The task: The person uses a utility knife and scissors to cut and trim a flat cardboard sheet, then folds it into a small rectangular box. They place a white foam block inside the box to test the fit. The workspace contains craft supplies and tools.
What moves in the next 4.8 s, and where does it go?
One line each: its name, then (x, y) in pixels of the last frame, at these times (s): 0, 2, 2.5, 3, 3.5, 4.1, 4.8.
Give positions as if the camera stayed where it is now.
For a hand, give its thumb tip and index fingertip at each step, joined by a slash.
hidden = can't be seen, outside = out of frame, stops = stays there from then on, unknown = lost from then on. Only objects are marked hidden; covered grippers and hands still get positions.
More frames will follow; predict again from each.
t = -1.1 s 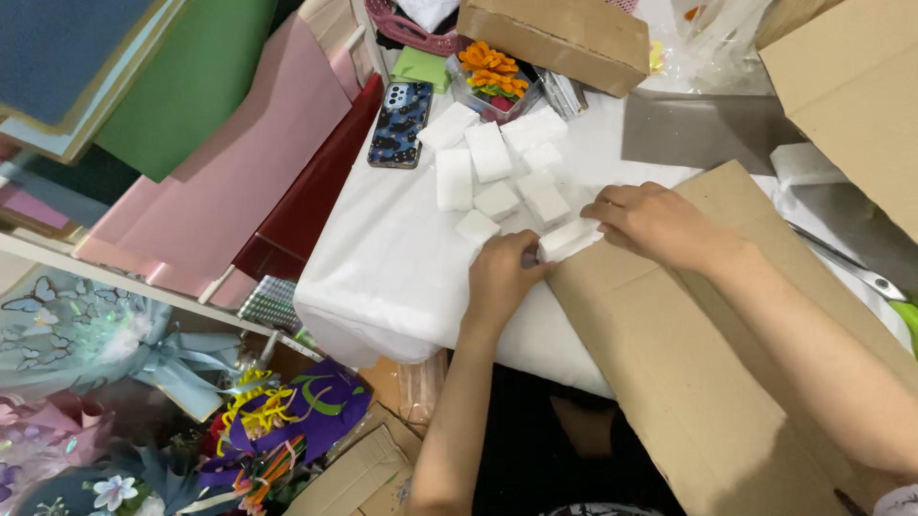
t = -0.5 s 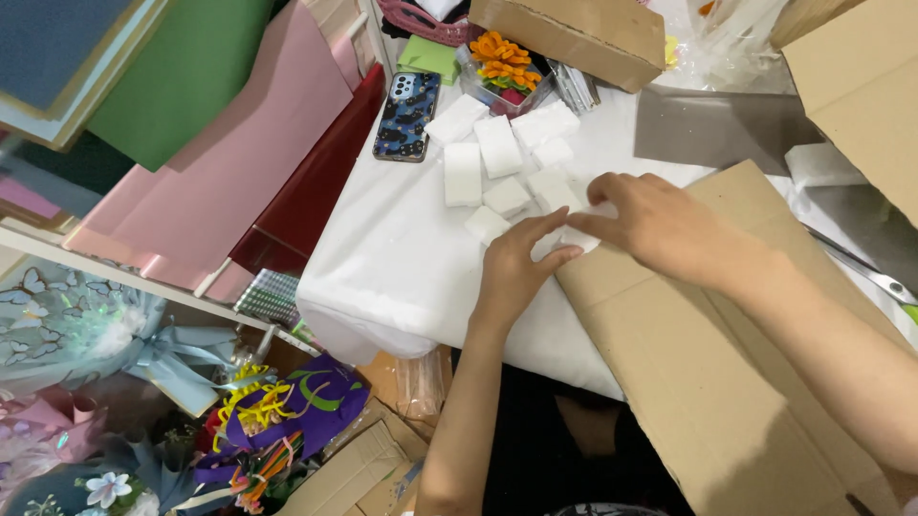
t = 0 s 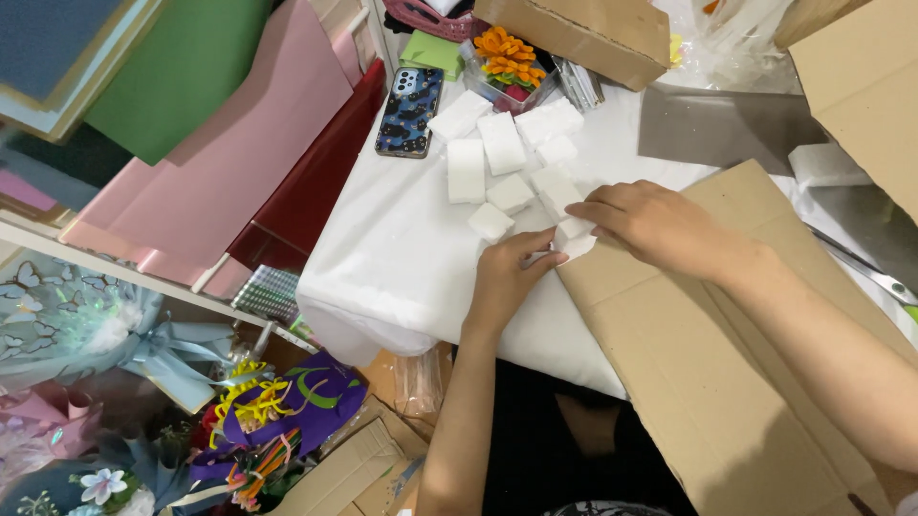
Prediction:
white foam block: (575, 235) (577, 225) (593, 214) (568, 207) (563, 222) (569, 225) (568, 229)
blue utility knife: hidden hidden hidden (878, 415) (873, 408) (855, 398) (615, 287)
left hand: (568, 260)/(563, 229) (586, 244)/(559, 212) (590, 222)/(558, 194) (567, 236)/(545, 196) (556, 252)/(542, 234) (557, 255)/(534, 246) (563, 258)/(546, 239)

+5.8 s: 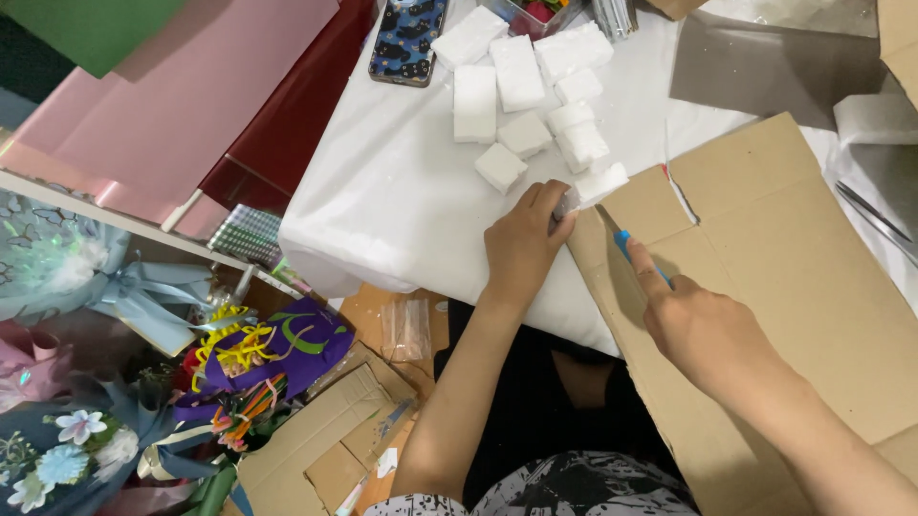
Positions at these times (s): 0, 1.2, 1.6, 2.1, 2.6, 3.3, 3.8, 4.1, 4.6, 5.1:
blue utility knife: (631, 251) (681, 334) (698, 369) (726, 423) (750, 469) outside outside outside outside outside
right hand: (661, 309)/(636, 241) (717, 397)/(681, 326) (741, 445)/(700, 364) (769, 495)/(725, 414) outside/(747, 459) outside/(753, 513) outside outside outside outside

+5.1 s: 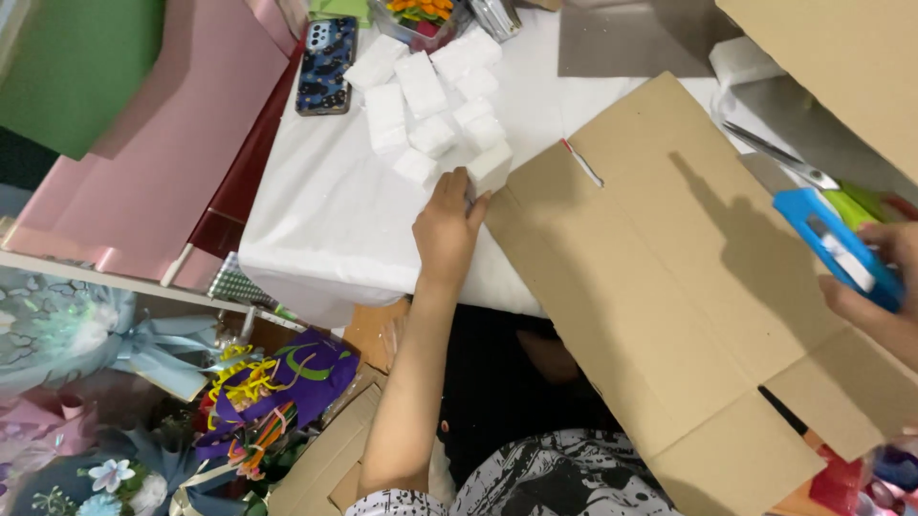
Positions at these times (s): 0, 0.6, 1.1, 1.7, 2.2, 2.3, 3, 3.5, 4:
white foam block: (489, 168) (548, 141) (547, 143) (550, 142) (539, 96) (556, 87) (617, 97) (626, 74) (605, 80)
blue utility knife: (836, 251) (740, 203) (731, 198) (727, 196) (743, 193) (748, 189) hidden hidden hidden
left hand: (487, 196)/(468, 190) (502, 167)/(513, 165) (508, 170)/(510, 166) (511, 172)/(512, 165) (532, 124)/(512, 97) (551, 114)/(535, 85) (603, 114)/(604, 93) (616, 98)/(603, 79) (601, 107)/(594, 86)
right hand: (830, 284)/(864, 237) (748, 233)/(757, 184) (744, 222)/(759, 174) (742, 225)/(761, 176) (744, 218)/(756, 182) (744, 212)/(764, 187) (696, 133)/(685, 77) (632, 86)/(656, 25) (612, 84)/(608, 43)

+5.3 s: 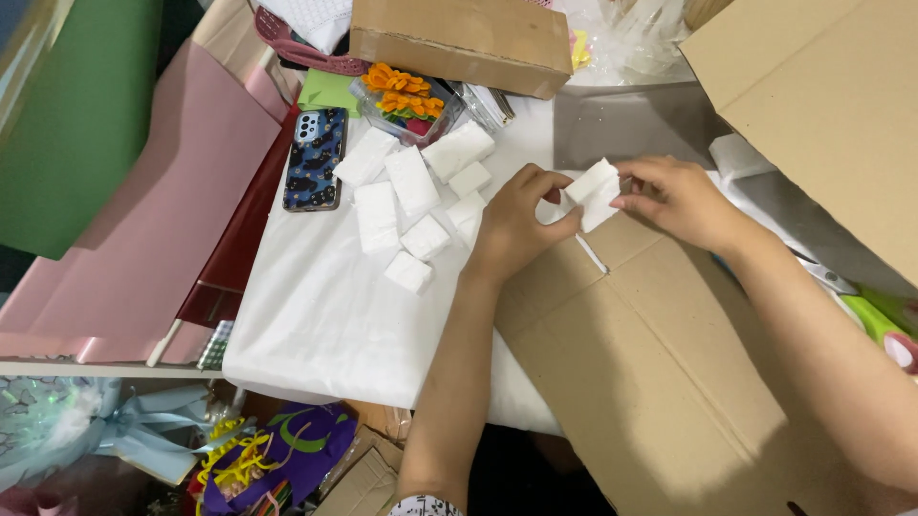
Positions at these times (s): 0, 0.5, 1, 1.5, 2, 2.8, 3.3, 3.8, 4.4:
blue utility knife: hidden hidden hidden (731, 258) (665, 213) (651, 223) (665, 244) (705, 286) (783, 380)
left hand: (582, 217)/(572, 188) (590, 210)/(580, 188) (596, 217)/(586, 190) (590, 223)/(569, 223) (594, 221)/(572, 202) (592, 222)/(574, 200) (586, 222)/(574, 195) stops
right hand: (613, 205)/(604, 176) (609, 204)/(602, 178) (609, 205)/(599, 174) (742, 268)/(753, 238) (673, 251)/(666, 212) (671, 254)/(636, 212) (711, 283)/(647, 227) (747, 329)/(682, 266) (844, 422)/(753, 349)

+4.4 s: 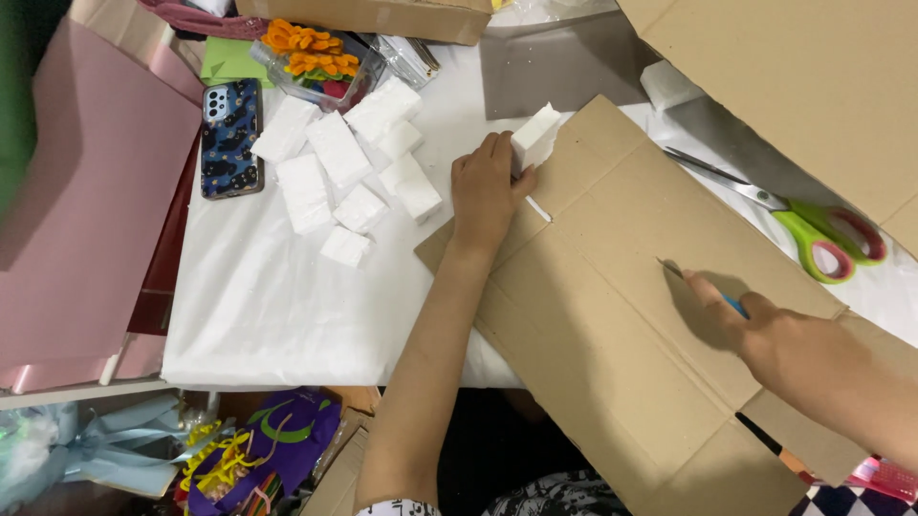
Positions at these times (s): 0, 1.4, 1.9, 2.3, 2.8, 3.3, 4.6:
white foam block: (535, 138) (561, 123) (588, 105) stops
blue utility knife: (729, 304) (858, 379) (723, 229) (730, 228) (671, 132) (626, 116) (718, 179)
left hand: (529, 170)/(511, 143) (533, 155)/(528, 133) (560, 139)/(548, 128) (563, 135)/(547, 134) (571, 138)/(557, 120) (569, 139)/(554, 124) (556, 142)/(547, 133)
right hand: (786, 335)/(699, 278) (883, 398)/(842, 352) (734, 264)/(714, 203) (735, 260)/(715, 196) (684, 161)/(662, 118) (642, 132)/(619, 110) (758, 219)/(681, 164)

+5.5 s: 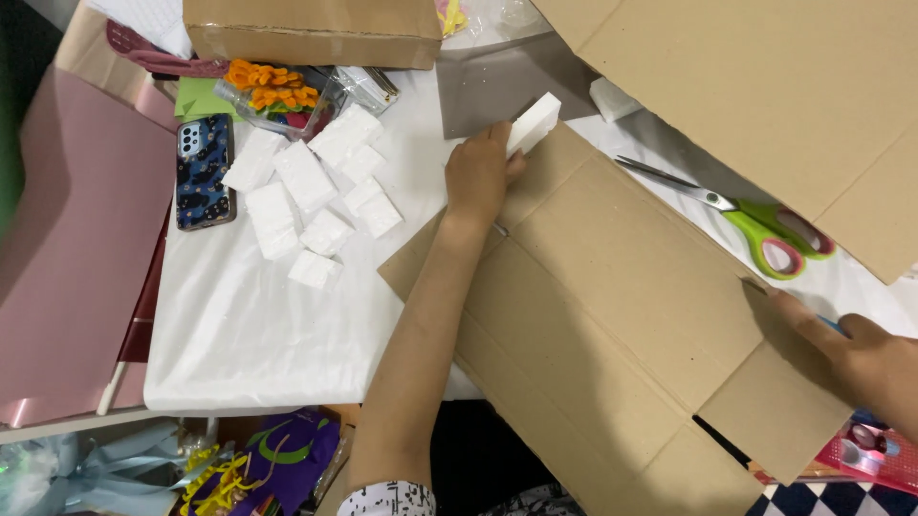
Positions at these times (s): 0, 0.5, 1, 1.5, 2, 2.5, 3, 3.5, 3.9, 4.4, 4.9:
white foam block: (534, 125) (532, 124) (455, 88) (449, 108) stops
blue utility knife: (823, 324) (862, 342) (906, 361) outside outside (695, 262) (651, 215) (651, 215) (651, 215) hidden hidden
flat cardboard sheet with flaps: (600, 322) (600, 322) (600, 322) (594, 325) (563, 329) (480, 432) (669, 413) (647, 399) (655, 400) (635, 369) (647, 371)
left hand: (516, 155)/(501, 145) (515, 153)/(504, 141) (450, 110)/(429, 86) (541, 153)/(509, 142) (418, 129)/(405, 168) (413, 273)/(374, 291) outside/(843, 339) (823, 324)/(783, 299) (795, 317)/(817, 289) (751, 257)/(763, 224) (721, 318)/(784, 273)

